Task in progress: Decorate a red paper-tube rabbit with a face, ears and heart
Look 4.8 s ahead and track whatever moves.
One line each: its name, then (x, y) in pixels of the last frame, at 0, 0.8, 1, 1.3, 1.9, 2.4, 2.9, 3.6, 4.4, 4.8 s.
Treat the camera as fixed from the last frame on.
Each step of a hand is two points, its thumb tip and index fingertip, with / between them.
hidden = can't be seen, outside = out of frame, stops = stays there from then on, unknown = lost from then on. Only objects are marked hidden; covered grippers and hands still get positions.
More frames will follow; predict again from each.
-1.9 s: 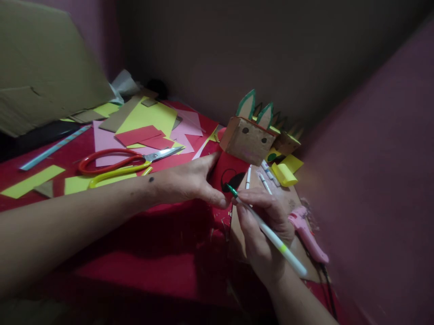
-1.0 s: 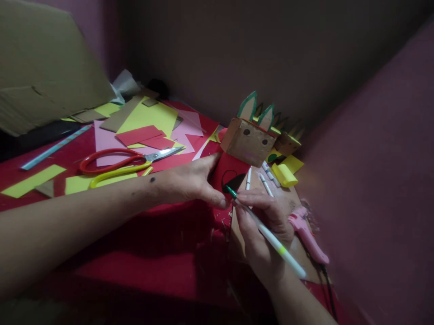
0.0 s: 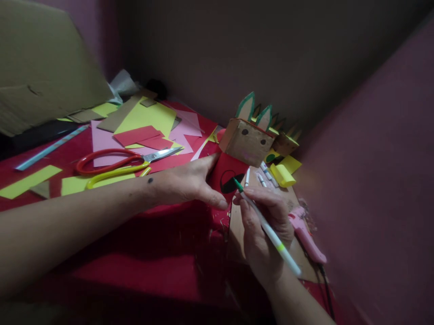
left hand: (234, 214)/(238, 182) (235, 214)/(238, 178) (234, 214)/(237, 179) (236, 213)/(239, 179) (235, 211)/(237, 178) (237, 209)/(239, 175) (235, 209)/(237, 175) (235, 210)/(241, 171) (236, 210)/(238, 174) (236, 211)/(238, 175)
right hand: (241, 203)/(245, 197) (243, 202)/(248, 196) (243, 203)/(247, 197) (243, 202)/(248, 198) (242, 203)/(248, 197) (242, 203)/(249, 196) (240, 203)/(246, 196) (236, 204)/(241, 198) (233, 203)/(235, 200) (235, 204)/(234, 203)

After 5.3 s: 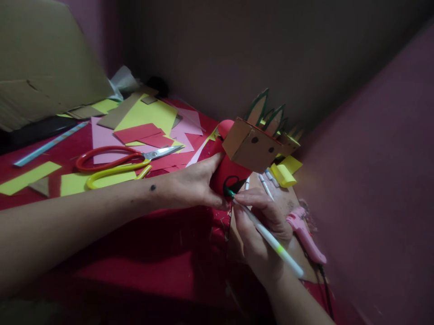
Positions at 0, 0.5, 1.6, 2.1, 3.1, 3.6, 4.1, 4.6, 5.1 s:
right hand: (238, 206)/(235, 206) (240, 207)/(237, 208) (243, 202)/(243, 201) (243, 203)/(242, 206) (246, 202)/(247, 201) (247, 201)/(248, 201) (246, 202)/(247, 200) (247, 200)/(250, 200) (248, 199)/(250, 198)

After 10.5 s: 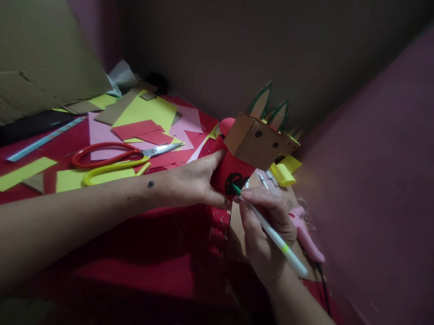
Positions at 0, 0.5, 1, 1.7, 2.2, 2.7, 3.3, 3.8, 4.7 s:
right hand: (241, 200)/(243, 203) (241, 202)/(241, 208) (242, 203)/(242, 207) (245, 207)/(242, 208) (246, 206)/(245, 207) (246, 202)/(248, 199) (248, 201)/(250, 200) (248, 200)/(250, 199) (249, 198)/(254, 197)

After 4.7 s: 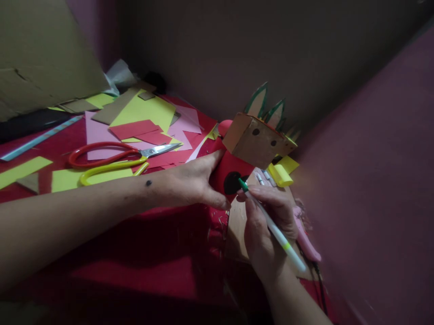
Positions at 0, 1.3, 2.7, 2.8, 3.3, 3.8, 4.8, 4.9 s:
white marker with green tip: (272, 225) (273, 226) (270, 232) (269, 230) (268, 228) (270, 232) (274, 235) (274, 235)
right hand: (247, 198)/(252, 197) (249, 200)/(253, 196) (241, 202)/(242, 206) (240, 201)/(242, 205) (238, 201)/(239, 205) (242, 204)/(239, 210) (243, 207)/(241, 212) (245, 208)/(242, 213)

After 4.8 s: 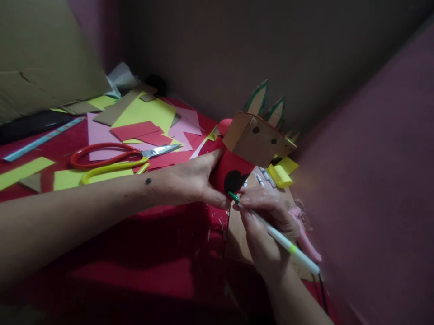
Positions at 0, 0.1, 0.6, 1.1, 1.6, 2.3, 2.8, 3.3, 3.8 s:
white marker with green tip: (274, 233) (274, 234) (276, 230) (273, 228) (270, 225) (271, 226) (278, 224) stops
left hand: (239, 211)/(239, 174) (239, 210)/(239, 174) (237, 209)/(242, 172) (236, 209)/(241, 172) (238, 209)/(242, 170) (240, 210)/(242, 172) (239, 208)/(244, 171) (239, 209)/(247, 174) (237, 211)/(244, 175)
right hand: (244, 206)/(241, 211) (245, 207)/(242, 211) (248, 204)/(248, 205) (247, 202)/(249, 200) (241, 200)/(242, 197) (242, 200)/(245, 200) (248, 198)/(255, 195) (247, 196)/(253, 195) (245, 196)/(251, 195)

